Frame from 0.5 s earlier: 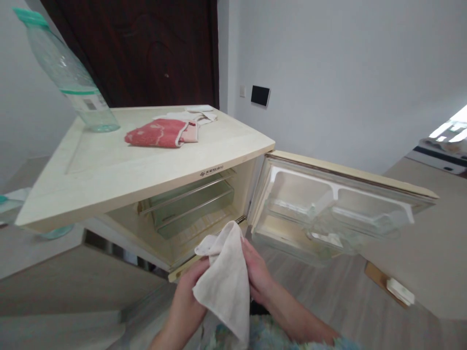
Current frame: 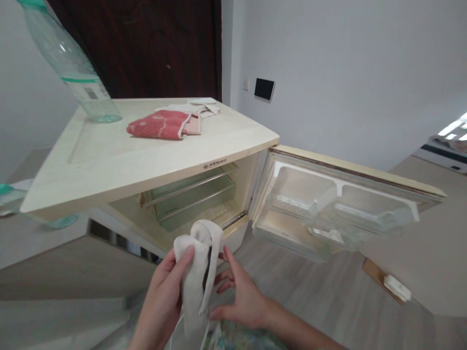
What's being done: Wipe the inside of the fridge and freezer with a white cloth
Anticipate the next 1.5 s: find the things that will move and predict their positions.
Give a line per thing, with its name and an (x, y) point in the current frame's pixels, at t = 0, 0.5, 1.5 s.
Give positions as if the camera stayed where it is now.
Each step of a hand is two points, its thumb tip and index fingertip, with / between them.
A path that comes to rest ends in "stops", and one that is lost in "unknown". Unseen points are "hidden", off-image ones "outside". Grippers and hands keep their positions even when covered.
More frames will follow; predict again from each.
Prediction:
white cloth: (198, 272) (202, 270) (216, 290)
left hand: (198, 248)/(198, 242) (199, 268)/(192, 255) (186, 299)/(178, 277)
right hand: (208, 328)/(224, 245) (219, 287)/(217, 257) (245, 311)/(243, 251)

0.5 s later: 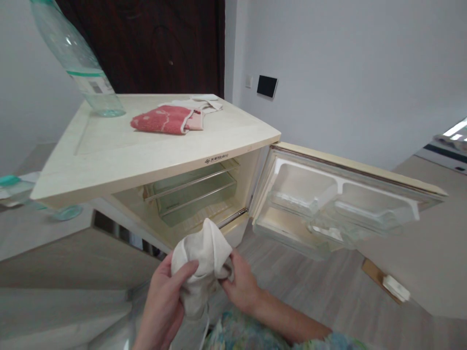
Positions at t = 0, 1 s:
white cloth: (202, 262) (216, 282)
left hand: (200, 259)/(193, 247) (187, 289)/(179, 268)
right hand: (219, 279)/(217, 250) (243, 303)/(242, 245)

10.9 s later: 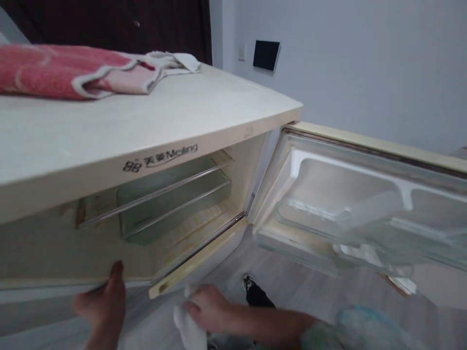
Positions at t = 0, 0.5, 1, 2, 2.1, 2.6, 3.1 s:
white cloth: (189, 326) (255, 293) (304, 269) (314, 266) (314, 264) (311, 269) (273, 261)
clear glass fridge shelf: (174, 201) (174, 201) (174, 201) (189, 231) (190, 235) (191, 242) (193, 243)

